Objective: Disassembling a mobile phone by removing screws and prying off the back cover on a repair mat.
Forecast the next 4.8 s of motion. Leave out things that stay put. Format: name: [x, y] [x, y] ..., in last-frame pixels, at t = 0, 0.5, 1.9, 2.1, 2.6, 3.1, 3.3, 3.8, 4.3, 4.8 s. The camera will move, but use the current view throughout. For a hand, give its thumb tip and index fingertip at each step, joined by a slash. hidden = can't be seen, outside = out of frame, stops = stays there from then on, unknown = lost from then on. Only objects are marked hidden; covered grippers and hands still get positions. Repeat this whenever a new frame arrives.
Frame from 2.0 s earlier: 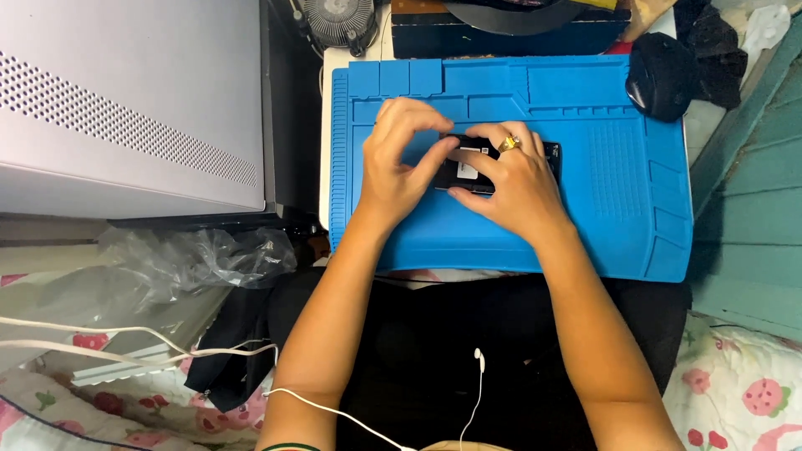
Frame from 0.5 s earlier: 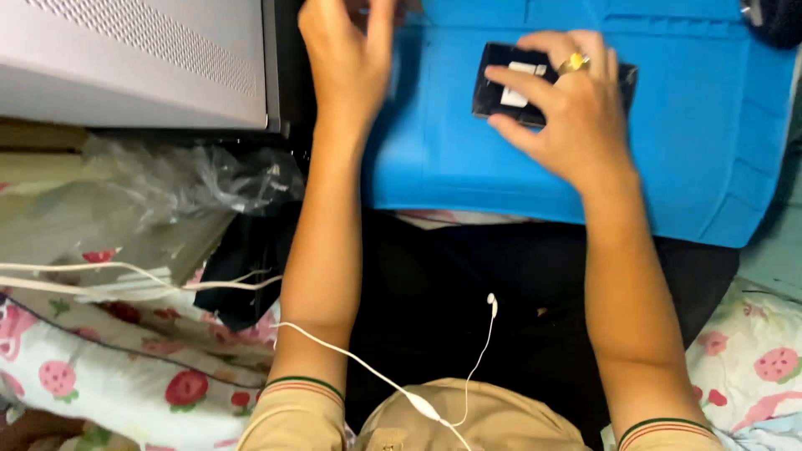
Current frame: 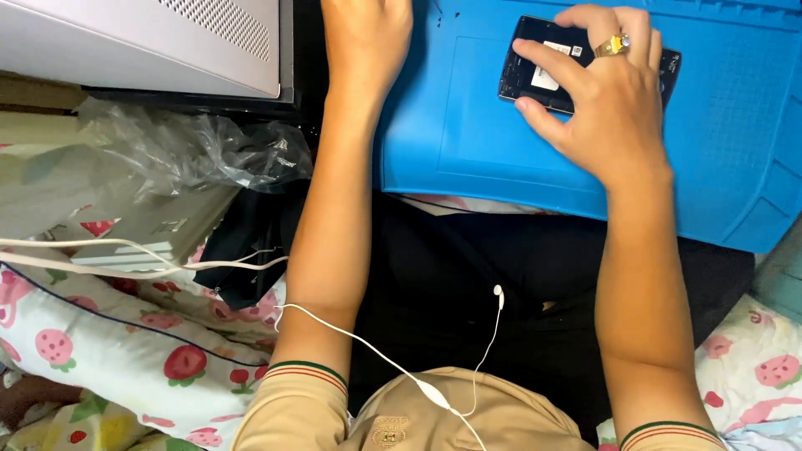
small gold precision screwdriver: outside outside [536, 4] [541, 3] outside [524, 3] outside outside [567, 1] hidden
right hand: [523, 95]/[522, 46] [523, 92]/[536, 41] [552, 55]/[562, 66] [552, 55]/[563, 66] [512, 102]/[545, 36] [512, 99]/[541, 42] [511, 100]/[541, 42] [516, 95]/[543, 44] [513, 96]/[543, 54] [513, 95]/[543, 51]

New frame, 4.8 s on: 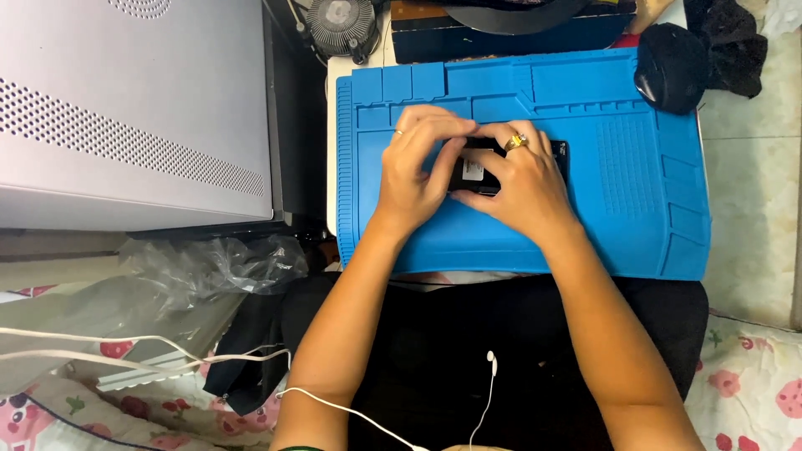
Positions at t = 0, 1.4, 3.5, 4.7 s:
small gold precision screwdriver: hidden [416, 135] hidden [440, 155]
left hand: [464, 134]/[474, 125] [406, 121]/[411, 121] unknown
right hand: [453, 193]/[466, 160] [457, 196]/[471, 142] [451, 175]/[456, 156] [450, 177]/[465, 166]

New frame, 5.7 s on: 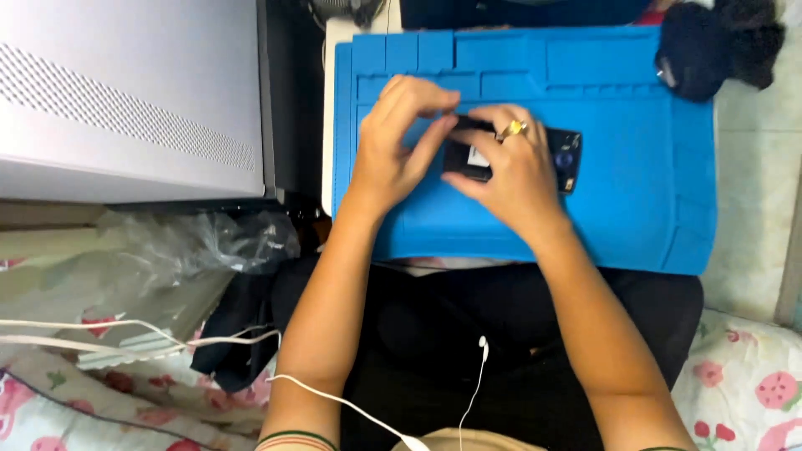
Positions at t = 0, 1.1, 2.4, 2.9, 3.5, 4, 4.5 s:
small gold precision screwdriver: [449, 110] [458, 116] [466, 122] [464, 121] [462, 119] [453, 110] [354, 82]
left hand: [451, 113]/[453, 106] [457, 114]/[463, 109] [471, 123]/[469, 112] [469, 123]/[472, 116] [461, 120]/[468, 105] [453, 126]/[463, 86] [358, 70]/[334, 54]
right hand: [446, 175]/[452, 135] [449, 171]/[455, 142] [450, 172]/[459, 143] [450, 172]/[460, 143] [449, 173]/[456, 142] [453, 174]/[463, 135] [501, 194]/[512, 123]

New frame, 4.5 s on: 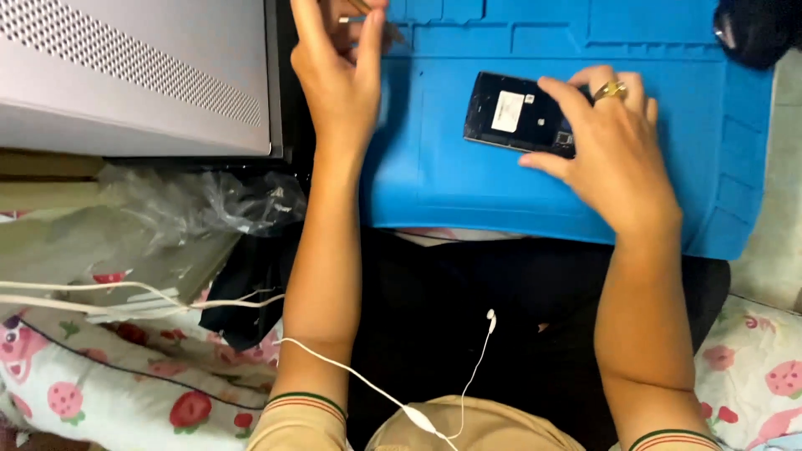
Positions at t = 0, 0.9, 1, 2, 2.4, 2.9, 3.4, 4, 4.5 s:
black phone with white label: [541, 119] [509, 117] [507, 118] [501, 120] [503, 121] [501, 118] [511, 117] stops
small gold precision screwdriver: [372, 25] [393, 46] [399, 49] [400, 56] [402, 55] [453, 50] [469, 55] [475, 61] [480, 66]
left hand: [377, 10]/outside [385, 27]/[383, 40] [385, 29]/[383, 43] [385, 35]/[384, 53] [380, 35]/[390, 54] [447, 46]/[427, 19] [472, 52]/[452, 0] [479, 61]/[467, 6] [485, 65]/[470, 12]
right hand: [525, 163]/[545, 83] [510, 157]/[514, 83] [518, 157]/[523, 78] [497, 106]/[503, 87] [502, 105]/[505, 87] [493, 108]/[504, 86] [502, 100]/[512, 100] [502, 99]/[513, 108] [505, 98]/[519, 108]

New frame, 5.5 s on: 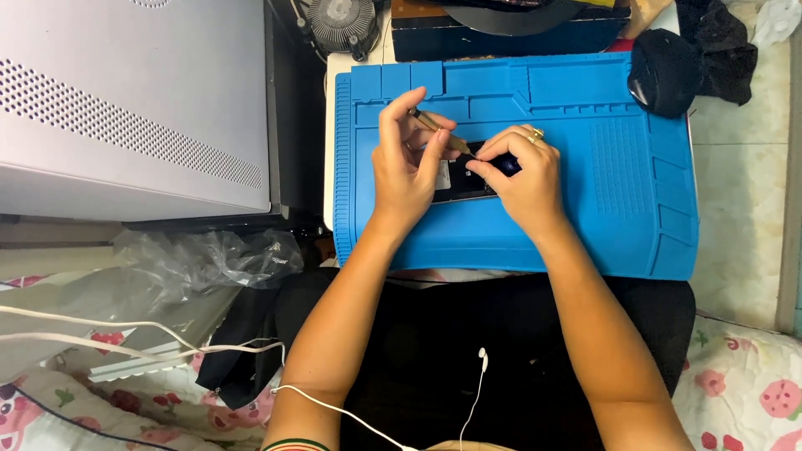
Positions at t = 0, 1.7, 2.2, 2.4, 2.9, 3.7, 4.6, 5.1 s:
small gold precision screwdriver: [439, 130] [493, 145] [516, 143] [526, 143] [526, 148] [525, 156] hidden hidden
left hand: [442, 129]/[421, 92] [500, 157]/[486, 132] [524, 153]/[536, 136] [530, 147]/[547, 128] [537, 147]/[553, 137] [543, 159]/[549, 147] [537, 154]/[546, 146] [529, 151]/[546, 146]
right hand: [466, 156]/[483, 163] [505, 200]/[513, 135] [508, 199]/[518, 138] [505, 202]/[519, 147] [506, 198]/[512, 147] stops

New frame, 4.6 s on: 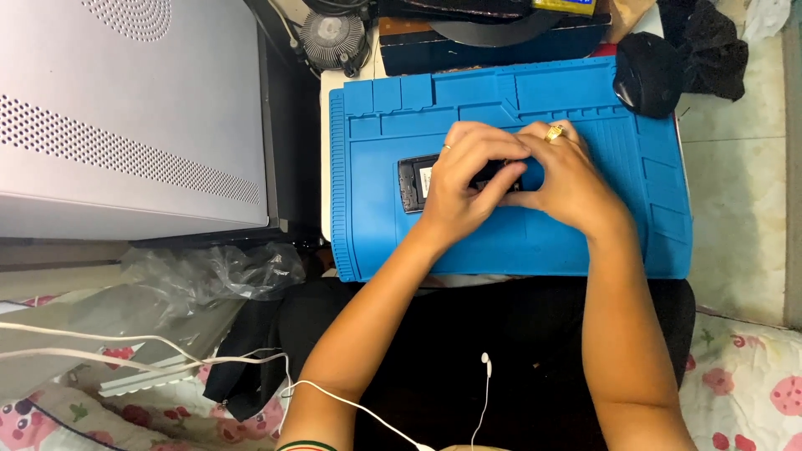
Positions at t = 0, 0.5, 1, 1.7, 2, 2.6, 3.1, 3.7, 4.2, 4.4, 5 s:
small gold precision screwdriver: hidden hidden hidden [445, 145] [441, 145] [441, 143] [443, 147] [447, 148] [445, 149] [446, 151] [409, 139]
left hand: [524, 161]/[532, 153] [516, 158]/[531, 153] [518, 160]/[527, 152] [420, 131]/[411, 126] [414, 134]/[402, 125] [412, 126]/[399, 117] [418, 130]/[404, 122] [423, 133]/[412, 125] [445, 142]/[436, 118] [445, 143]/[436, 118] [402, 128]/[384, 102]
right hand: [502, 204]/[506, 154] [503, 202]/[502, 153] [501, 202]/[505, 152] [487, 161]/[495, 143] [475, 167]/[485, 157] [482, 156]/[489, 163] [482, 157]/[492, 168] [482, 158]/[493, 167] [484, 160]/[493, 166] [481, 163]/[491, 168] [482, 206]/[481, 139]

